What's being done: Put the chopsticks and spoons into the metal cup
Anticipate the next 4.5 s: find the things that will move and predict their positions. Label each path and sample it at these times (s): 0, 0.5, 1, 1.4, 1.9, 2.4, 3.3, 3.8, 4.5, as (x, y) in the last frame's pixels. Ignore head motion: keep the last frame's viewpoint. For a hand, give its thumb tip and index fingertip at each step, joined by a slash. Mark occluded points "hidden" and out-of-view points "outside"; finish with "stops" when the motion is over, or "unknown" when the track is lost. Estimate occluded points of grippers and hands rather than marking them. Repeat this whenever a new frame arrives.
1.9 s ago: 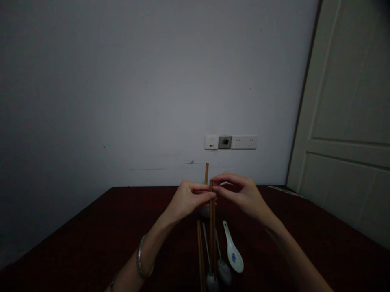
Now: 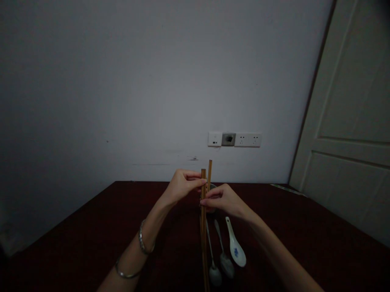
pair of wooden chopsticks: (204, 212) (205, 210) (216, 166) (213, 176) (212, 181) stops
left hand: (208, 182)/(208, 184) (206, 181)/(206, 174) (195, 174)/(198, 174) (196, 175)/(199, 176) (197, 175)/(200, 177) (198, 176)/(201, 178) (200, 179)/(203, 182) (199, 180)/(202, 182) (200, 185)/(203, 190)
right hand: (200, 203)/(201, 206) (203, 198)/(204, 201) (215, 158)/(217, 159) (211, 169)/(213, 171) (211, 177)/(211, 178) (211, 177)/(211, 178) (210, 178)/(210, 180) (218, 176)/(218, 176) (238, 210)/(236, 205)

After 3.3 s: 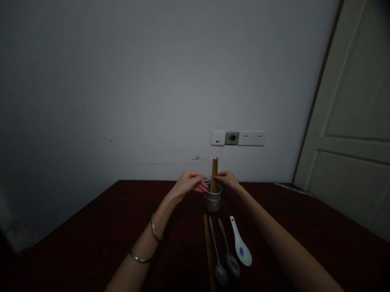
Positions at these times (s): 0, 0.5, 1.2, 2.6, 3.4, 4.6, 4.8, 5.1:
pair of wooden chopsticks: (210, 255) (210, 255) (210, 255) (210, 255) (210, 255) (208, 260) (207, 254) (206, 230)
left hand: (205, 178)/(208, 181) (204, 179)/(207, 181) (205, 184)/(208, 189) (211, 231)/(205, 230) (212, 230)/(206, 227) (212, 231)/(207, 228) (212, 224)/(207, 222) (210, 201)/(207, 205)
right hand: (214, 177)/(214, 179) (222, 175)/(222, 175) (242, 209)/(240, 204) (242, 211)/(239, 207) (241, 210)/(239, 209) (241, 210)/(239, 208) (241, 209)/(239, 208) (241, 207)/(238, 206)

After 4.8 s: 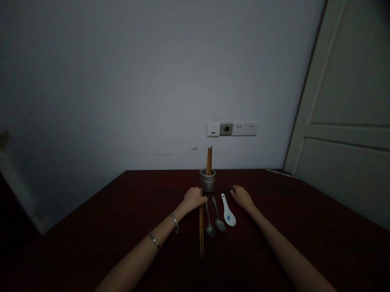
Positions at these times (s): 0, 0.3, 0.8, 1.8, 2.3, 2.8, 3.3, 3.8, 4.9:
pair of wooden chopsticks: (202, 223) (200, 203) (205, 184) (208, 188) stops
left hand: (206, 199)/(202, 199) (203, 180)/(201, 184) (207, 164)/(204, 169) (209, 166)/(204, 171) (209, 163)/(209, 162) (208, 162)/(210, 165) (209, 162)/(211, 165) (210, 166)/(213, 167) (211, 169)/(214, 171)
right hand: (232, 190)/(231, 189) (232, 187)/(230, 188) (215, 179)/(210, 175) (203, 179)/(206, 184) (202, 180)/(204, 185) (202, 183)/(202, 188) (213, 173)/(209, 174) (210, 157)/(208, 152) (207, 161)/(203, 158)

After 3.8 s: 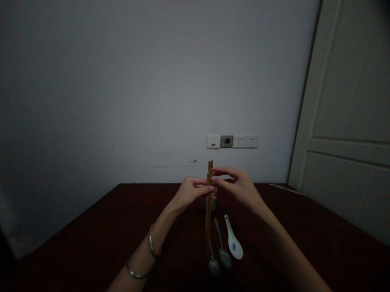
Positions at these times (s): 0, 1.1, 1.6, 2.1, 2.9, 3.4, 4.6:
pair of wooden chopsticks: (208, 214) (209, 214) (201, 209) (198, 193) (205, 158) (204, 169) (205, 181)
left hand: (214, 189)/(216, 189) (215, 193)/(218, 195) (206, 183)/(208, 185) (201, 168)/(200, 171) (208, 141)/(207, 144) (207, 155)/(206, 157) (207, 168)/(206, 171)
right hand: (214, 179)/(211, 172) (210, 183)/(206, 179) (224, 174)/(221, 169) (237, 194)/(235, 196) (237, 195)/(234, 197) stops

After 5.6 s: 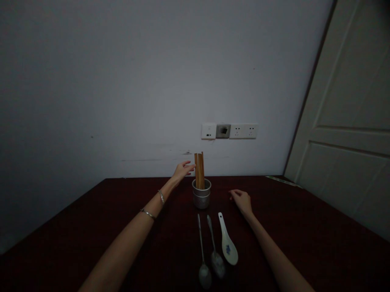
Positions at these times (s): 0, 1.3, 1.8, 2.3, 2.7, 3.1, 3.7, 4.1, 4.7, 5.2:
long-handled metal spoon: (202, 251) (202, 251) (202, 251) (202, 251) (202, 251) (202, 251) (203, 251) (202, 249) (199, 235) (201, 230)
left hand: (195, 165)/(191, 162) (168, 188)/(170, 194) (169, 193)/(170, 190) (173, 205)/(174, 206) (196, 234)/(194, 238) (201, 236)/(197, 240) (203, 242)/(198, 244) (203, 240)/(199, 243) (198, 226)/(198, 234) (201, 217)/(200, 224)
right hand: (232, 191)/(229, 194) (238, 197)/(235, 191) (241, 215)/(238, 205) (242, 217)/(238, 208) unknown

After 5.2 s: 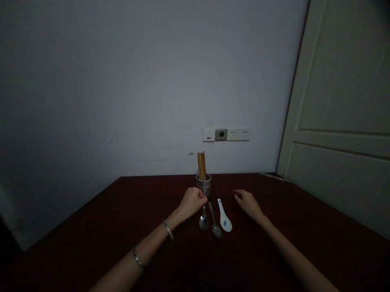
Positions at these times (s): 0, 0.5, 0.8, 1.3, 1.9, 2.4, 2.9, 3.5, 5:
long-handled metal spoon: (204, 205) (208, 204) (208, 206) (208, 184) (199, 181) (205, 182) (204, 183) (202, 176) (206, 163)
left hand: (204, 198)/(203, 203) (207, 200)/(207, 204) (209, 202)/(208, 207) (221, 196)/(221, 204) (200, 179)/(201, 181) (208, 173)/(210, 177) (208, 176)/(209, 180) (204, 170)/(206, 172) (206, 182)/(198, 169)
right hand: (235, 195)/(233, 192) (208, 183)/(207, 183) (208, 184)/(209, 185) (219, 174)/(221, 176) (215, 181)/(216, 183) (203, 197)/(205, 199) (206, 195)/(207, 196) (206, 181)/(206, 184) (205, 161)/(206, 163)

